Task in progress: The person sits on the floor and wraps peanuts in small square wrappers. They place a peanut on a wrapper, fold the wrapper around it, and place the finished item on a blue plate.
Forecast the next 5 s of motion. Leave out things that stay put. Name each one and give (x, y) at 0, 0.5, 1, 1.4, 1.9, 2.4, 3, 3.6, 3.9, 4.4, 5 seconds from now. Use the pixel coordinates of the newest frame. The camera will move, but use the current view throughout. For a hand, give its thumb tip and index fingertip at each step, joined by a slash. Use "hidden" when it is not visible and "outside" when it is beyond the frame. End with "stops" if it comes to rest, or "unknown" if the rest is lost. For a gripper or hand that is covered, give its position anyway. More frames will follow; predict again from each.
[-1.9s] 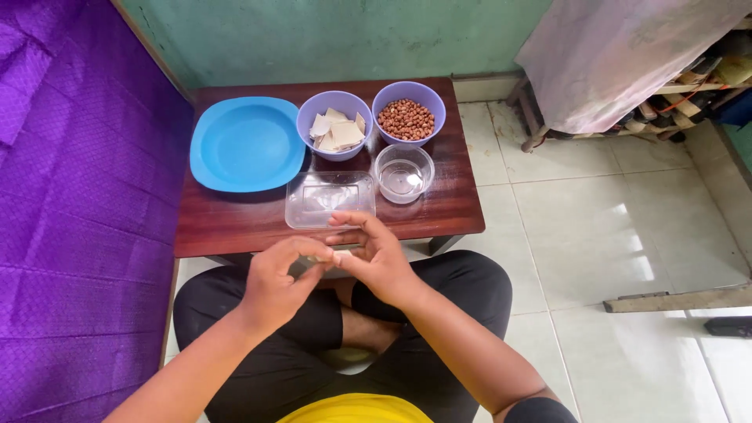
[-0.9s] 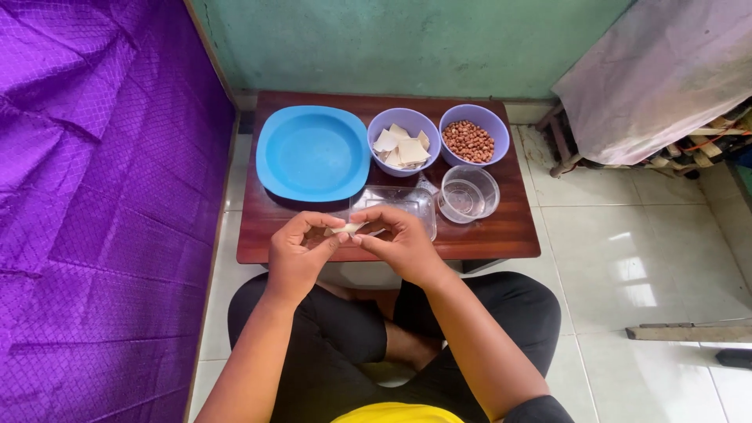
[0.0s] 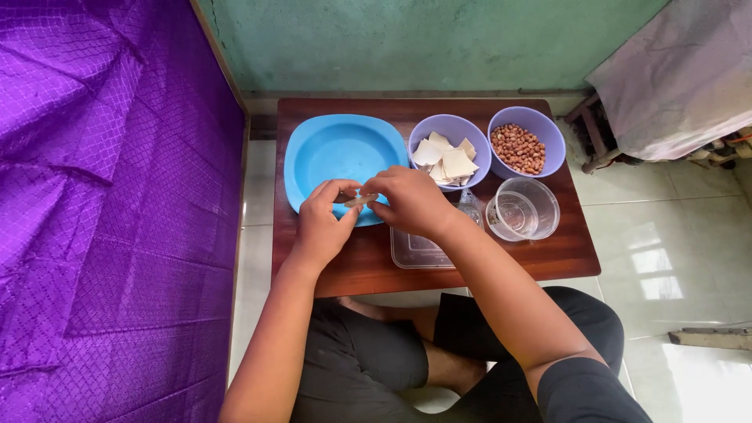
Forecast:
rolled white wrapper: (361, 200) (365, 206) (364, 207) (367, 204) (362, 201) (364, 200) (358, 201) (365, 216) stops
left hand: (358, 210)/(358, 188) (359, 211)/(360, 202) (355, 211)/(360, 206) (351, 211)/(360, 207) (351, 209)/(359, 203) (349, 209)/(359, 203) (345, 205)/(358, 199) (352, 208)/(360, 199) (367, 217)/(370, 210) (410, 242)/(406, 233) (429, 220)/(427, 203)
right hand: (375, 203)/(367, 195) (380, 206)/(373, 200) (383, 209)/(371, 204) (391, 205)/(378, 199) (389, 207)/(374, 196) (391, 209)/(374, 198) (394, 210)/(369, 195) (411, 250)/(398, 217) (460, 263)/(455, 230) (505, 280)/(509, 248) (489, 225)/(486, 206)

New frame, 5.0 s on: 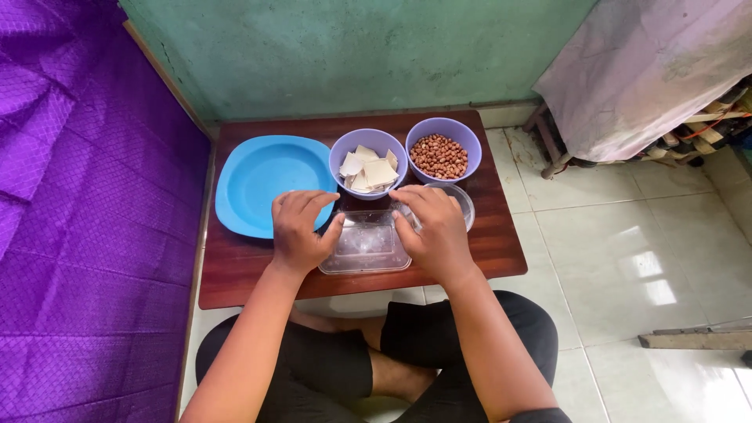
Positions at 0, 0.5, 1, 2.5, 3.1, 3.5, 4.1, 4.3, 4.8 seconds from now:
flat square white wrapper: (351, 165) (351, 165) (352, 165) (402, 229) (393, 234) (392, 237) (393, 242) (394, 244) (406, 238)
left hand: (344, 212)/(340, 196) (346, 179)/(344, 173) (346, 180)/(345, 176) (377, 235)/(383, 215) (378, 231)/(376, 216) (379, 233)/(380, 216) (381, 236)/(377, 217) (386, 236)/(376, 215) (401, 248)/(401, 243)
right hand: (393, 212)/(386, 194) (373, 177)/(370, 164) (376, 183)/(372, 164) (411, 232)/(412, 227) (411, 239)/(419, 201) (408, 236)/(413, 213) (401, 244)/(403, 219) (395, 248)/(401, 245) (406, 235)/(412, 236)

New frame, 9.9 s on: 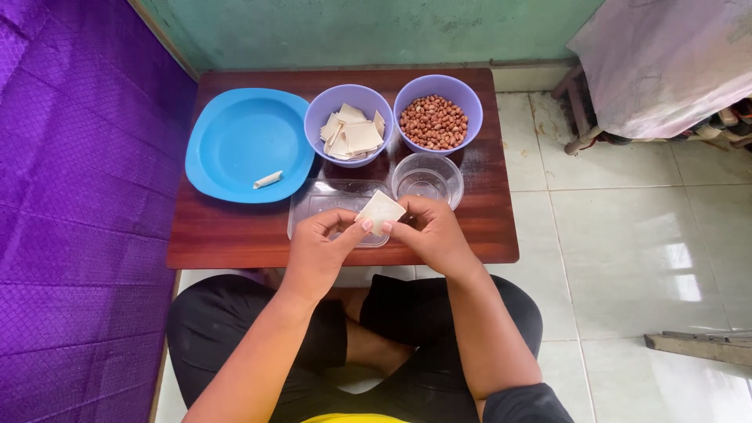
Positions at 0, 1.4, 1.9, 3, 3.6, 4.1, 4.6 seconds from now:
left hand: (367, 227)/(369, 226) (370, 232)/(370, 232) (370, 231)/(370, 232) (374, 235)/(374, 232) (377, 239)/(375, 244) (375, 240)/(374, 245) (375, 243)/(370, 250)

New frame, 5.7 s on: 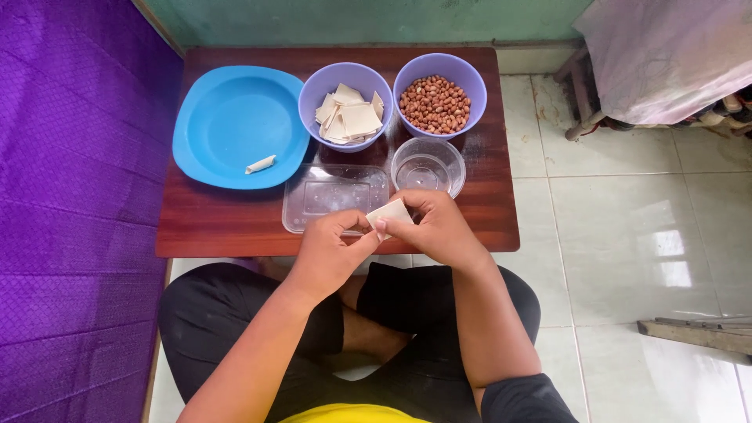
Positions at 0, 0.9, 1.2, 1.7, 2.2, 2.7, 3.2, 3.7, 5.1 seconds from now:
flat square white wrapper: (390, 219) (376, 211) (373, 208) (374, 204) (377, 206) (370, 199) (368, 198) (375, 207) (384, 205)
left hand: (377, 235)/(375, 240) (372, 220)/(371, 215) (365, 214)/(367, 206) (361, 210)/(365, 200) (376, 224)/(372, 208) (371, 211)/(358, 179) (374, 210)/(359, 181) (370, 211)/(368, 208) (374, 228)/(361, 198)
right hand: (381, 224)/(381, 219) (394, 210)/(391, 202) (394, 209)/(392, 199) (392, 211)/(391, 202) (393, 209)/(396, 188) (392, 209)/(393, 185) (393, 200)/(392, 196) (394, 203)/(390, 194) (395, 204)/(394, 206)

